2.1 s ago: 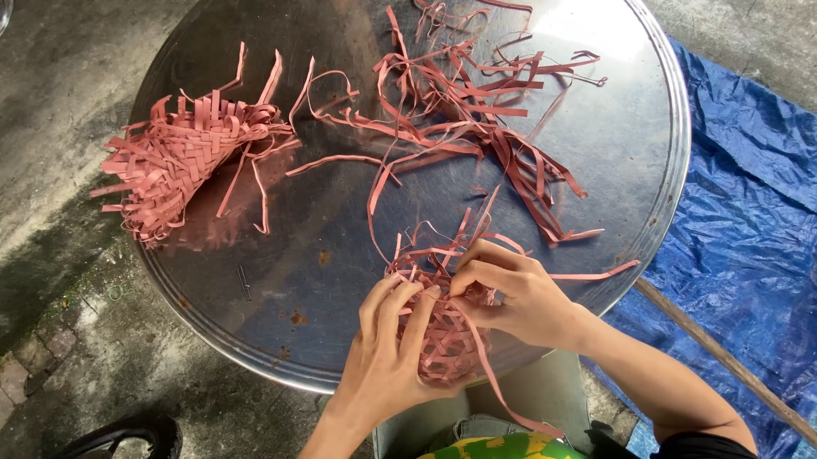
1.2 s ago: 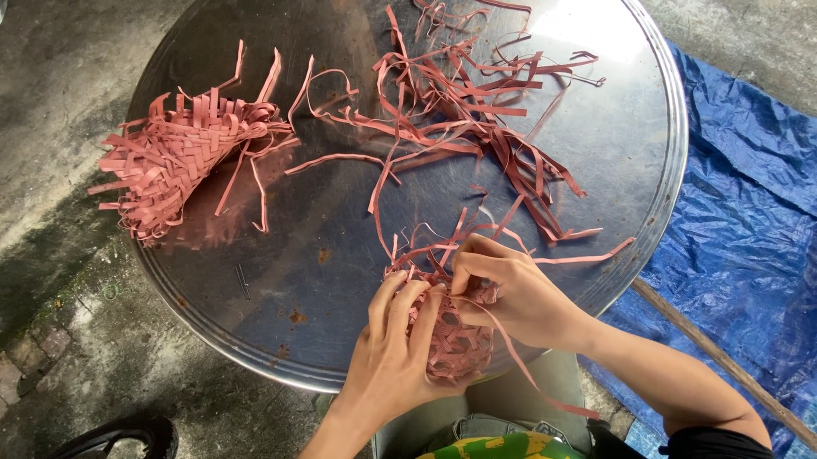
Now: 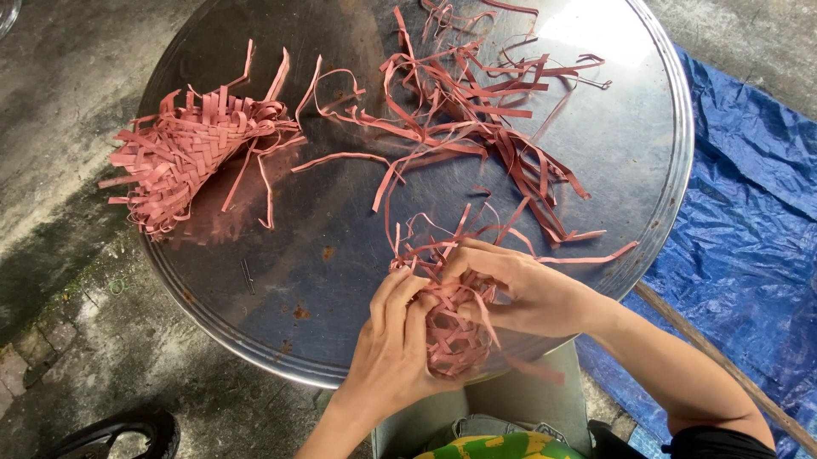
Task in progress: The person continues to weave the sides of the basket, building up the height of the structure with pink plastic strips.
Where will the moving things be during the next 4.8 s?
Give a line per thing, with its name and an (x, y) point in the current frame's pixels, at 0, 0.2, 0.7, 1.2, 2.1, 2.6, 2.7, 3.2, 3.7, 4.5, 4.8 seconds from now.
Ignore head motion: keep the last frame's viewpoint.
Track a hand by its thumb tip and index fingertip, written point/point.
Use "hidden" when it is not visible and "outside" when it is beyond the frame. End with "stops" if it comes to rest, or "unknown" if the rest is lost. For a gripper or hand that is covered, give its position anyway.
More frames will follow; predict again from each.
pink open-weave basket: (452, 324) (450, 323) (450, 320) (448, 321) (442, 249) (449, 238) (457, 240) (461, 245) (450, 244) (437, 236) (445, 245)
left hand: (487, 375)/(431, 302) (480, 365)/(428, 298) (475, 357)/(428, 298) (482, 364)/(424, 301) (470, 290)/(415, 225) (475, 284)/(432, 210) (482, 298)/(425, 210) (467, 295)/(413, 203) (464, 294)/(395, 203) (452, 269)/(414, 208) (461, 283)/(435, 217)
right hand: (452, 311)/(444, 298) (465, 296)/(446, 289) (462, 296)/(442, 255) (464, 315)/(462, 282) (444, 225)/(451, 232) (459, 208)/(469, 220) (467, 198)/(478, 215) (480, 201)/(479, 214) (485, 198)/(476, 214) (457, 213)/(461, 180) (465, 215)/(471, 188)

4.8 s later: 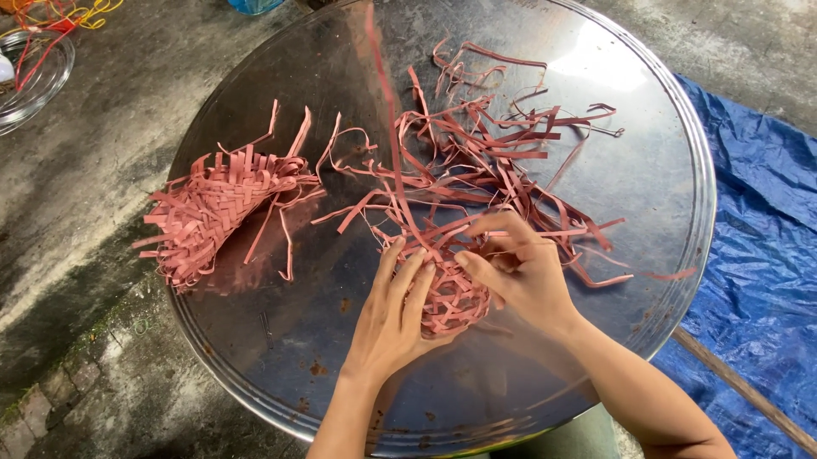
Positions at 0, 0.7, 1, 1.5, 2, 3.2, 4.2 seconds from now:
left hand: (465, 325)/(437, 264) (421, 297)/(448, 275) (468, 334)/(438, 268) (460, 336)/(440, 265) (466, 339)/(440, 268) (465, 333)/(435, 260) (457, 330)/(436, 278)
right hand: (466, 261)/(471, 236) (458, 267)/(454, 279) (486, 258)/(468, 259) (466, 259)/(454, 255) (475, 267)/(469, 261) (451, 267)/(462, 264) (448, 265)/(442, 250)

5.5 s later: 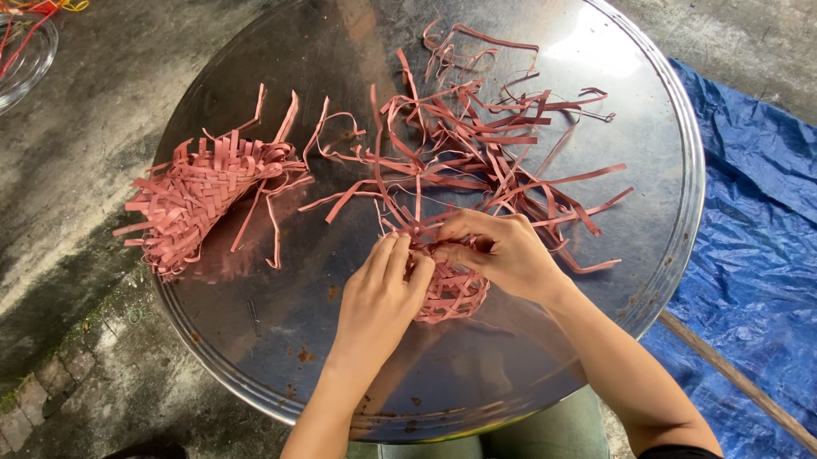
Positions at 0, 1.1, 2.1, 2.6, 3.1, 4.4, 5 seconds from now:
left hand: (420, 260)/(414, 262) (422, 261)/(422, 261) (415, 264)/(418, 264) (464, 342)/(424, 228) (444, 315)/(425, 234) (453, 303)/(439, 249) (468, 325)/(439, 252)
right hand: (436, 250)/(437, 240) (449, 257)/(445, 247) (462, 257)/(436, 252) (456, 288)/(442, 234) (462, 320)/(433, 235) (458, 236)/(458, 229) (449, 241)/(442, 239)

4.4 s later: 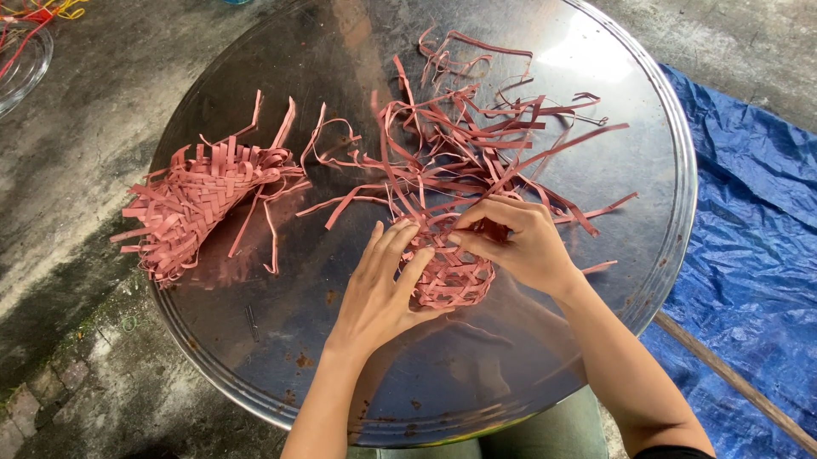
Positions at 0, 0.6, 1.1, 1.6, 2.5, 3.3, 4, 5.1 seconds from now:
pink open-weave basket: (451, 265) (448, 270) (444, 279) (444, 280) (439, 279) (446, 280) (446, 272) (449, 270)
left hand: (449, 303)/(435, 248) (464, 323)/(435, 252) (421, 267)/(417, 266) (426, 267)/(420, 270) (415, 266)/(419, 269) (421, 271)/(422, 269) (463, 331)/(426, 244) (445, 306)/(435, 235)
right hand: (454, 235)/(454, 229) (445, 241)/(438, 239) (439, 255)/(430, 248) (437, 252)/(427, 246) (446, 251)/(435, 258) (454, 257)/(438, 269) (454, 281)/(436, 256) (457, 239)/(455, 234)

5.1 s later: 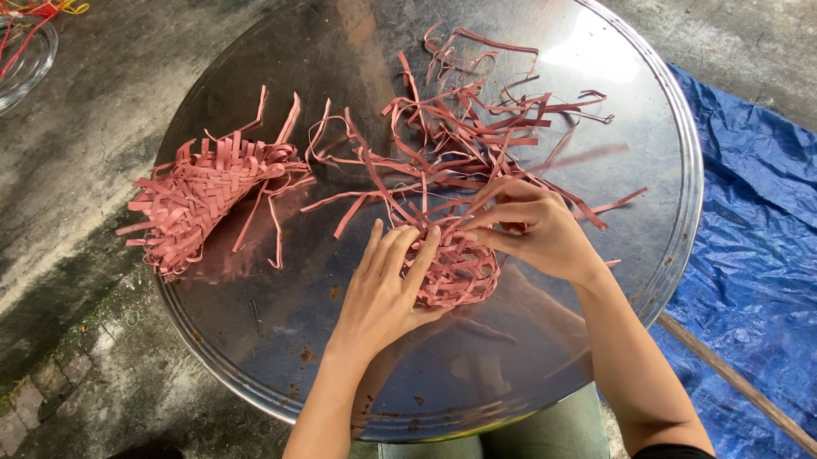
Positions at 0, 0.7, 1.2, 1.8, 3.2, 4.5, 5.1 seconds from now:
right hand: (463, 233)/(461, 229) (471, 234)/(461, 227) (465, 229)/(465, 232) (459, 239)/(465, 245) (460, 244)/(487, 263) (465, 237)/(483, 251) (467, 240)/(469, 245)

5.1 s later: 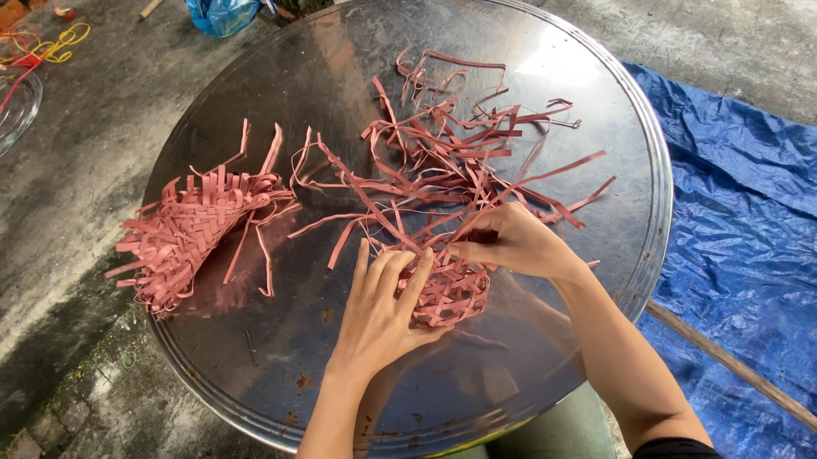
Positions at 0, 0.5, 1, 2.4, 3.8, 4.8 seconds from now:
pink open-weave basket: (446, 286) (446, 285) (433, 274) (442, 277) (453, 267) (447, 281)
left hand: (447, 321)/(435, 250) (450, 319)/(435, 249) (438, 310)/(404, 248) (438, 344)/(384, 235) (452, 315)/(425, 239) (411, 273)/(414, 266)
right hand: (450, 251)/(452, 256) (450, 250)/(457, 262) (496, 277)/(485, 265) (444, 243)/(433, 234) (446, 236)/(437, 230) (440, 259)/(440, 254)

